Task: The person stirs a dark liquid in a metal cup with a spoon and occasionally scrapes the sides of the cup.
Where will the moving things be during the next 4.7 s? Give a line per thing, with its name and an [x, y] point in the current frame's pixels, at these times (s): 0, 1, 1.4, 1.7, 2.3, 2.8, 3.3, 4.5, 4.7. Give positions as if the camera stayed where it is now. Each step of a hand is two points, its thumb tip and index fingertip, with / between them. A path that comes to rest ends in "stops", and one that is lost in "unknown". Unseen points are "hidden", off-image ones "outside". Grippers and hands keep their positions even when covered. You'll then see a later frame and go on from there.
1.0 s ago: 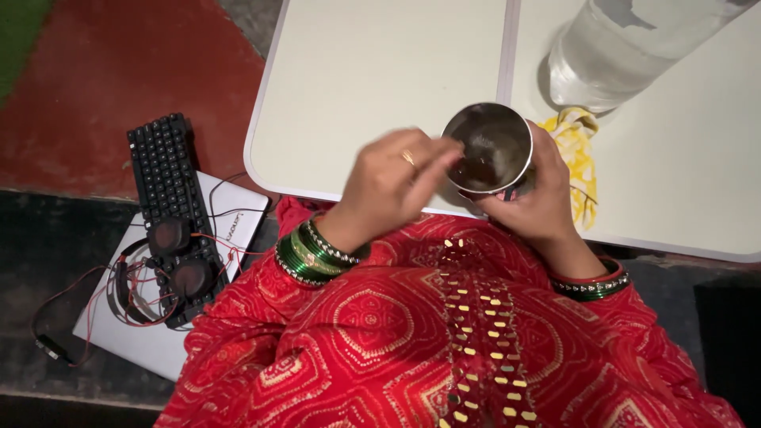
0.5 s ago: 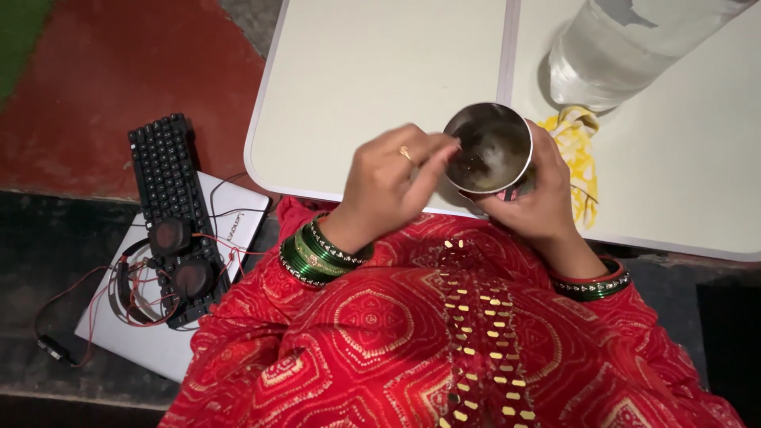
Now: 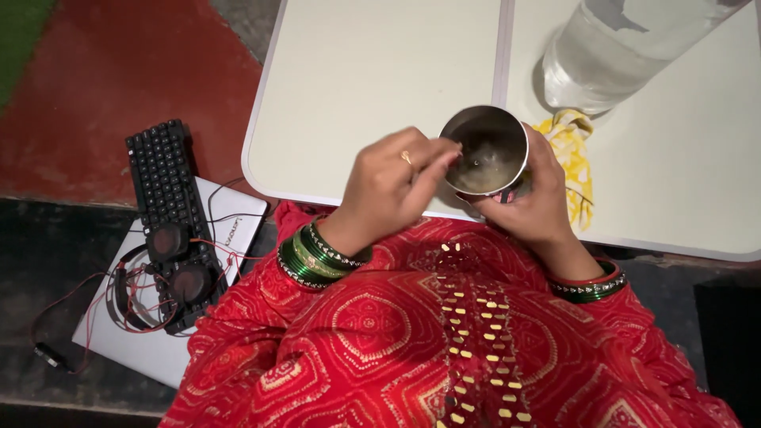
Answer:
metal spoon: [464, 157] [466, 157] [469, 162] [472, 166] [463, 159] [475, 170] [473, 163] [471, 168] [477, 178]
left hand: [454, 166]/[459, 156] [451, 165]/[459, 153] [455, 175]/[462, 164] [458, 177]/[465, 166] [450, 167]/[457, 155] [458, 176]/[463, 168] stops

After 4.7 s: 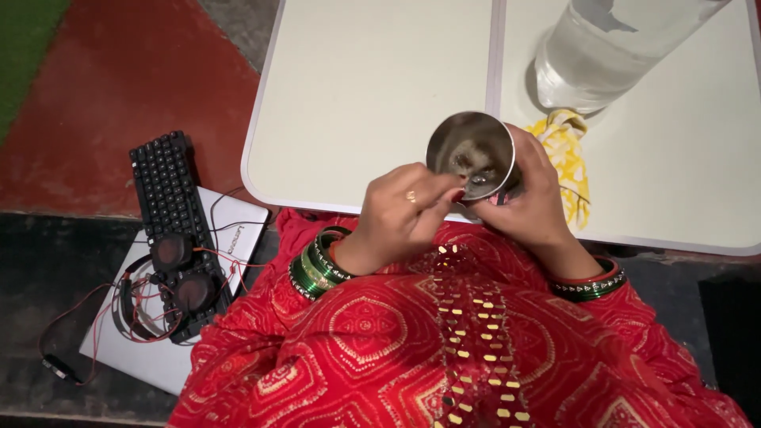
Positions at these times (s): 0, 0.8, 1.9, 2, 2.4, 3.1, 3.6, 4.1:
metal spoon: [467, 181] [458, 162] [460, 155] [466, 170] [457, 164] [457, 160] [452, 158] [453, 168]

